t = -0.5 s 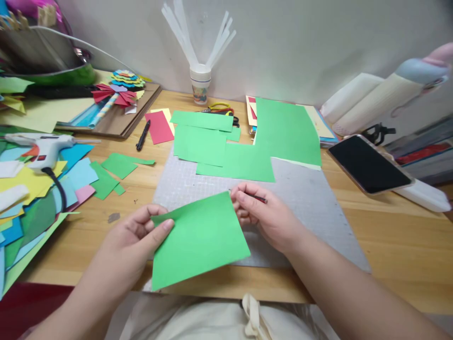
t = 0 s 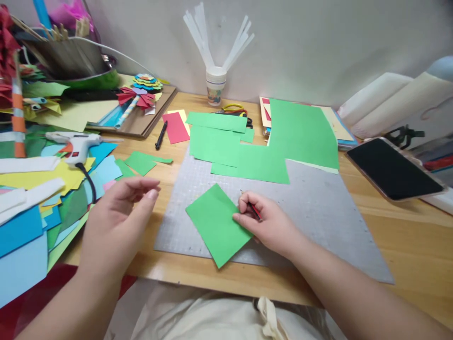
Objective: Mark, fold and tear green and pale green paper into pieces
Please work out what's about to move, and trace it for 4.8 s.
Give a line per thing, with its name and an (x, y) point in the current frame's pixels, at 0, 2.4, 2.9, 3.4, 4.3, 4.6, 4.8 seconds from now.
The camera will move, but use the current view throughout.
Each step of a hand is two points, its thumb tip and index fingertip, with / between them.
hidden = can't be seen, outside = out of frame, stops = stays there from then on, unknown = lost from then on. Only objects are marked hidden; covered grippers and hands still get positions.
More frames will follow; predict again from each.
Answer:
small green paper rectangle: (218, 225) (195, 227) (197, 228) (197, 228) (194, 231) (193, 225) (194, 224)
red pencil: (251, 208) (217, 200) (218, 197) (218, 197) (177, 180) (186, 178) (188, 181)
left hand: (161, 192)/(159, 186) (157, 268)/(167, 251) unknown
right hand: (235, 217)/(243, 215) (209, 209)/(207, 212) (208, 207)/(209, 207) (209, 207)/(208, 207) (180, 162)/(165, 182) (170, 179)/(164, 185) (176, 187)/(175, 186)

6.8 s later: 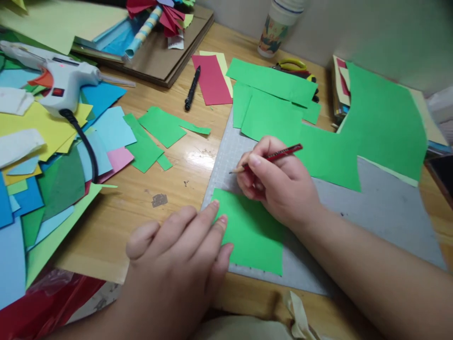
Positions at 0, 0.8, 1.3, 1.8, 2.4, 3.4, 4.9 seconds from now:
small green paper rectangle: (248, 232) (250, 229) (250, 227) (249, 229) (249, 229) (249, 238) (335, 202)
red pencil: (273, 157) (305, 303) (297, 295) (301, 293) (298, 295) (422, 295) (384, 204)
left hand: (226, 243)/(225, 224) (242, 243)/(221, 228) (243, 243)/(222, 227) (242, 243)/(222, 227) (243, 244)/(221, 228) (223, 207)/(221, 196) (317, 216)/(301, 223)
right hand: (246, 158)/(255, 167) (274, 292)/(282, 301) (267, 279)/(273, 294) (269, 280)/(275, 293) (267, 281)/(272, 294) (360, 265)/(357, 263) (364, 221)/(360, 221)

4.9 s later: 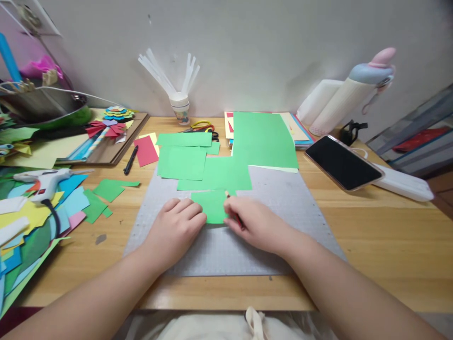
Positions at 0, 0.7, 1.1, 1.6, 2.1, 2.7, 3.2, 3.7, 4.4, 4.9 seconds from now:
red pencil: (229, 200) (264, 179) stops
left hand: (202, 220)/(197, 228) (199, 225)/(196, 223) (198, 217)/(192, 222) (199, 208)/(191, 213) (198, 213)/(190, 214) stops
right hand: (233, 214)/(230, 215) (224, 233)/(226, 222) (227, 214)/(230, 217) (228, 204)/(230, 208) (227, 207)/(230, 211) (228, 209)/(231, 215) (228, 209)/(236, 214) (228, 210)/(235, 213) (230, 211)/(232, 213) (211, 238)/(203, 224)

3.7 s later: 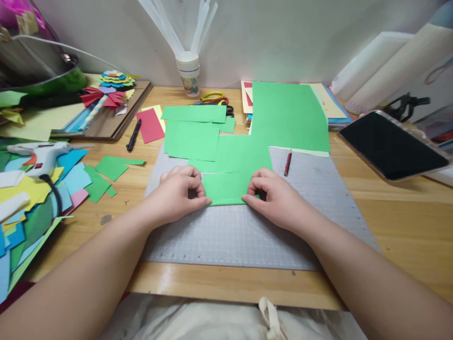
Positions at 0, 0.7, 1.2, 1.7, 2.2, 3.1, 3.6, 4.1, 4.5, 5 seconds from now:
small green paper rectangle: (226, 189) (225, 190) (223, 188) (220, 188) (217, 187) (226, 187) (230, 188) (231, 186) (243, 184) (237, 192)
left hand: (210, 201)/(200, 200) (210, 201)/(201, 200) (210, 200)/(200, 200) (206, 199)/(200, 198) (206, 197)/(201, 197) (208, 200)/(202, 195) (208, 198)/(202, 195) (217, 208)/(220, 197) (219, 204)/(225, 204) (223, 211)/(226, 215)
right hand: (244, 195)/(252, 199) (246, 197)/(249, 198) (226, 225)/(216, 210) (222, 230)/(213, 211) (214, 233)/(208, 212) (246, 220)/(238, 210) (274, 213)/(261, 210) (241, 201)/(247, 203) (243, 201)/(239, 195) (241, 212)/(242, 217)

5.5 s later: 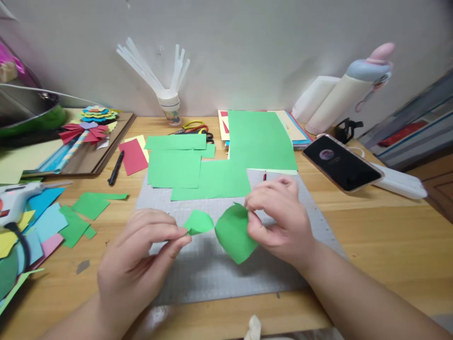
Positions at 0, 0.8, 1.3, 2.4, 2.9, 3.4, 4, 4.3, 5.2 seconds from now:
small green paper rectangle: (230, 230) (220, 240) (223, 242) (221, 246) (116, 239) outside stops
left hand: (183, 240)/(186, 239) (181, 210)/(193, 208) (196, 224)/(199, 208) (197, 238)/(209, 211) unknown
right hand: (253, 214)/(251, 221) (229, 220)/(234, 223) (227, 223)/(233, 224) (221, 225)/(220, 224) (221, 228)/(220, 227) (221, 227)/(220, 228) (255, 187)/(255, 181) (282, 172)/(284, 165) (277, 174)/(276, 167)

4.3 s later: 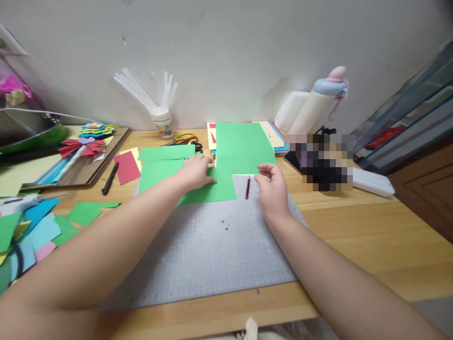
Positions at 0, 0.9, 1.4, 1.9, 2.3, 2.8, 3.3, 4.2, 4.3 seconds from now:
long green paper piece: (209, 187) (206, 191) (221, 167) (194, 234) (184, 234) (184, 228) (183, 221) (196, 219) (191, 215)
left hand: (215, 180)/(212, 165) (220, 175)/(219, 168) (219, 146)/(218, 145) (163, 277)/(180, 255) (170, 250)/(168, 259) (173, 233)/(170, 212) (184, 253)/(204, 234) (181, 219)/(178, 198) (184, 220)/(179, 198)
right hand: (258, 175)/(261, 168) (256, 177)/(255, 171) (266, 167)/(260, 168) (252, 171)/(247, 175) (218, 207)/(207, 205) (215, 226)/(198, 224) (217, 217)/(199, 206) (220, 195)/(216, 187) (216, 200)/(212, 192)

